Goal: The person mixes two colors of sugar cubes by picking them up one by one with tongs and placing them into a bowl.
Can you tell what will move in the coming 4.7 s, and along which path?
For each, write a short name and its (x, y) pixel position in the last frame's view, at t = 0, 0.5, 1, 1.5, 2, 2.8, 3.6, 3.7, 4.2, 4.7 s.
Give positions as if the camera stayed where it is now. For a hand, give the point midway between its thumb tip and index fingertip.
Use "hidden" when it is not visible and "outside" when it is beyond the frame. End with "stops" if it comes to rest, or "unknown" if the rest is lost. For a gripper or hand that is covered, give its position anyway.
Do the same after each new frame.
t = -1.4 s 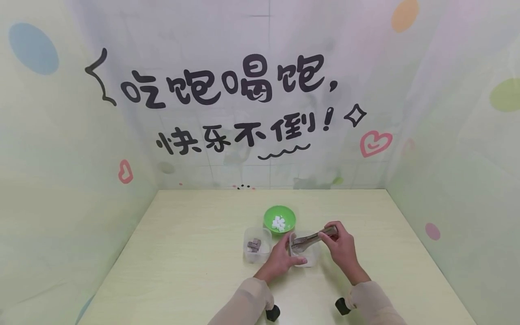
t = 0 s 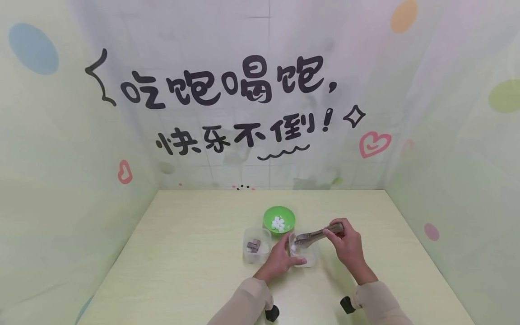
metal tongs: (318, 235) (319, 229) (318, 221) (313, 215) (310, 212) (314, 217) (320, 232) (319, 235) (318, 240) (313, 241)
white sugar cube: hidden (295, 234) (293, 226) (288, 218) (285, 215) hidden hidden hidden hidden hidden
right hand: (320, 228) (322, 222) (321, 216) (317, 210) (313, 207) (318, 211) (324, 226) (324, 229) (321, 235) (314, 236)

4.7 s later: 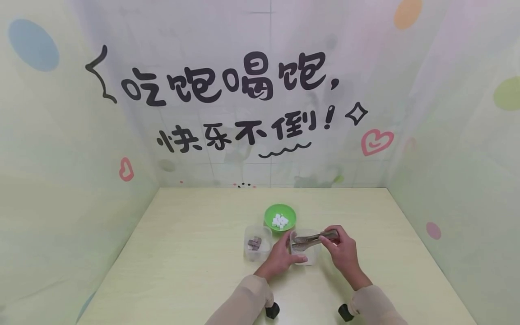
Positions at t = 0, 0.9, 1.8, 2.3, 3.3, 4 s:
metal tongs: (314, 239) (318, 237) (321, 223) (316, 216) (313, 216) (313, 223)
white sugar cube: hidden (294, 240) (295, 224) (291, 218) hidden hidden
right hand: (315, 234) (320, 232) (325, 219) (319, 212) (316, 213) (315, 221)

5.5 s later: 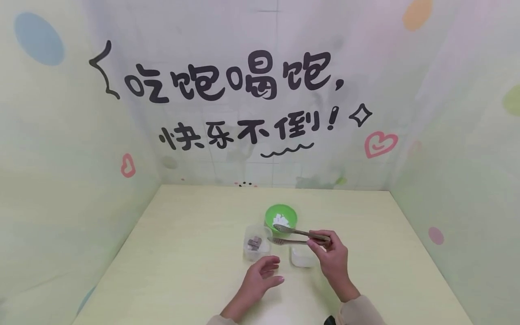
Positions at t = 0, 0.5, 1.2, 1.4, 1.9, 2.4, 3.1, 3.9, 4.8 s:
metal tongs: (301, 237) (288, 237) (280, 238) (279, 238) (276, 239) (272, 241) (270, 239) (270, 239) (275, 235)
left hand: (274, 267) (256, 265) (241, 252) (239, 250) (240, 242) (242, 240) (246, 238) stops
right hand: (304, 237) (291, 236) (283, 236) (280, 236) (276, 237) (271, 237) (268, 237) (268, 236) (276, 232)

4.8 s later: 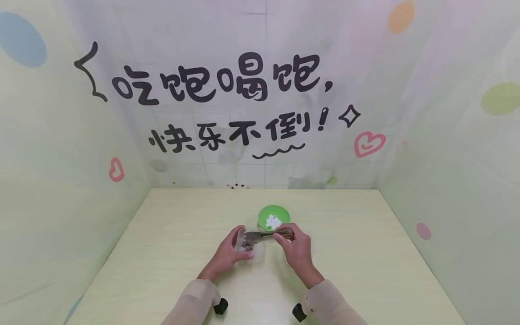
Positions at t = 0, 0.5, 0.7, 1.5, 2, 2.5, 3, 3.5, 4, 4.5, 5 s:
metal tongs: (268, 236) (271, 230) (273, 228) (283, 221) (289, 220) (289, 221) (277, 226) (268, 234) (264, 239) stops
white sugar cube: hidden (246, 232) (248, 230) (258, 221) (266, 221) hidden hidden hidden hidden hidden hidden
right hand: (268, 232) (272, 227) (275, 225) (285, 219) (291, 218) (291, 218) (280, 224) (268, 231) (264, 235) (260, 236) (261, 239)

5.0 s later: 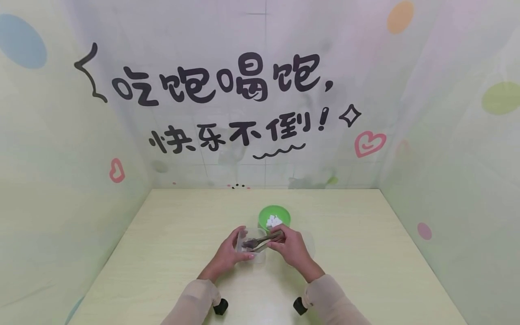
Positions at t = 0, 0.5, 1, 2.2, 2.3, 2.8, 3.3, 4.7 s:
metal tongs: (263, 241) (263, 242) (265, 239) (283, 224) (285, 223) (289, 220) (289, 221) (266, 240)
right hand: (261, 239) (262, 239) (266, 235) (284, 222) (286, 221) (289, 221) (290, 221) (266, 238)

